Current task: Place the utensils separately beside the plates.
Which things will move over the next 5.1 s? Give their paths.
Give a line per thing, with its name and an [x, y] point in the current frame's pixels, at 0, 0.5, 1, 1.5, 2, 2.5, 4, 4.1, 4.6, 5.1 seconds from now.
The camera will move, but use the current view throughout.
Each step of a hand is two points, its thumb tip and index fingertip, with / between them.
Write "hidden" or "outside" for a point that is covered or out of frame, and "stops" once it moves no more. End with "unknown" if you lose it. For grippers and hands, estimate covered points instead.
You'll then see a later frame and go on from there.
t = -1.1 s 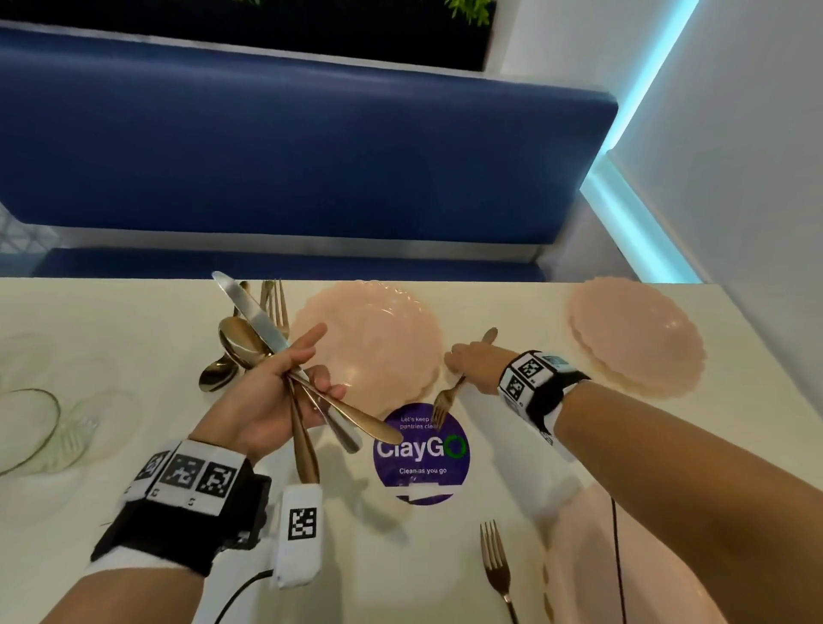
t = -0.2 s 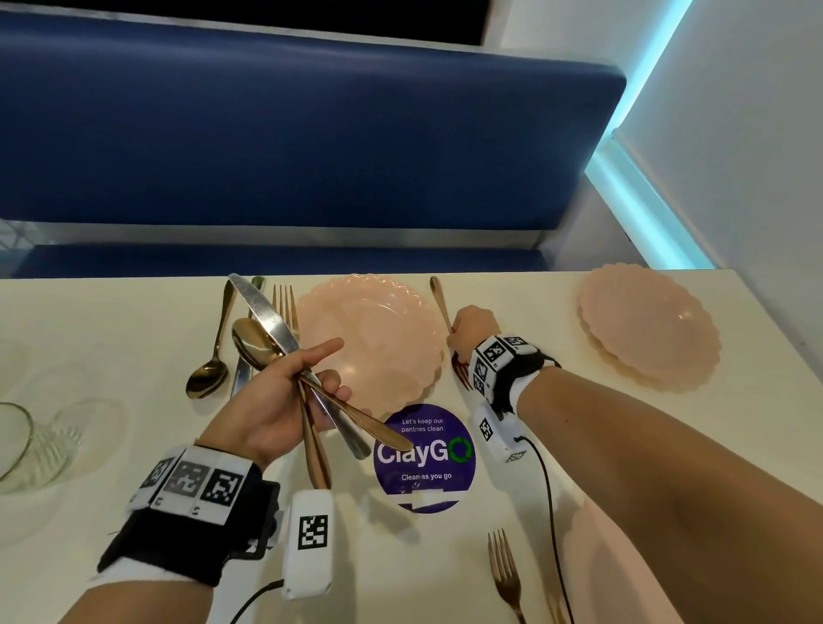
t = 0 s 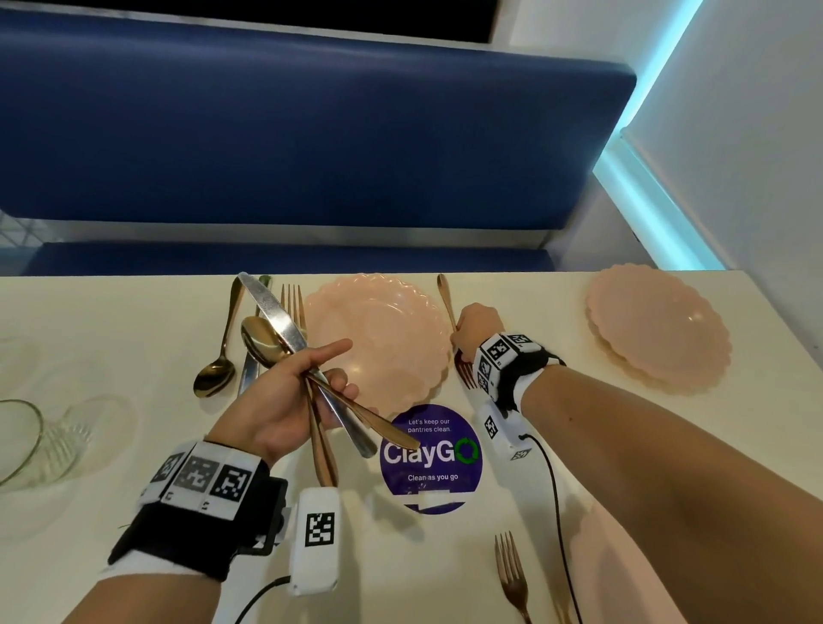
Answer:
silver table knife: [307, 363] [352, 354] [616, 400] outside [803, 326] [577, 342] [651, 358] stops
gold spoon: [327, 387] [373, 384] [604, 429] [695, 496] [569, 400] [507, 337] [529, 337] [537, 337] [566, 354] [595, 331]
gold fork: [310, 392] [354, 381] [550, 407] [628, 458] [537, 426] [486, 354] [498, 350] [501, 351] [515, 355] [450, 291]
left hand: [332, 353]/[357, 345] [381, 338]/[411, 345] [595, 361]/[621, 397] [650, 396]/[668, 439] [538, 374]/[561, 375] [485, 320]/[509, 316] [513, 329]/[521, 324] [515, 326]/[528, 324] [525, 334]/[546, 340] [460, 274]/[471, 271]
right hand: [460, 330]/[465, 330] [419, 322]/[416, 325] [566, 397]/[558, 411] outside [696, 317]/[683, 314] [548, 298]/[551, 302] [537, 284]/[525, 281] [530, 320]/[510, 318] [544, 356]/[529, 353] [589, 326]/[585, 330]

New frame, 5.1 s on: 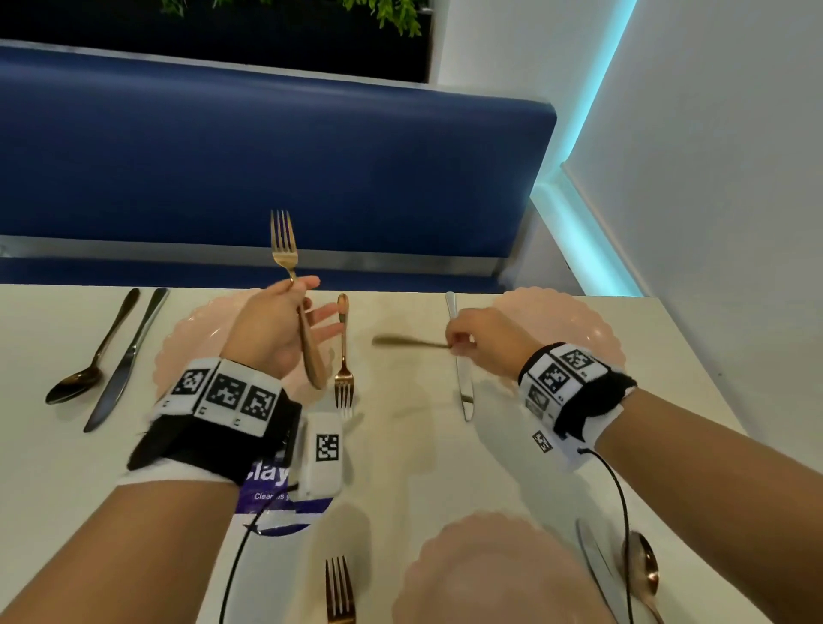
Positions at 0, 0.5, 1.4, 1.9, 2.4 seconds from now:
gold fork: [298, 301] [295, 338] [391, 326] [570, 381] hidden
left hand: [305, 285]/[324, 283] [302, 318]/[311, 317] [435, 353]/[404, 331] [544, 362]/[542, 363] unknown
right hand: [452, 342]/[451, 347] [435, 350]/[438, 352] [423, 336]/[398, 312] [549, 383]/[554, 387] unknown

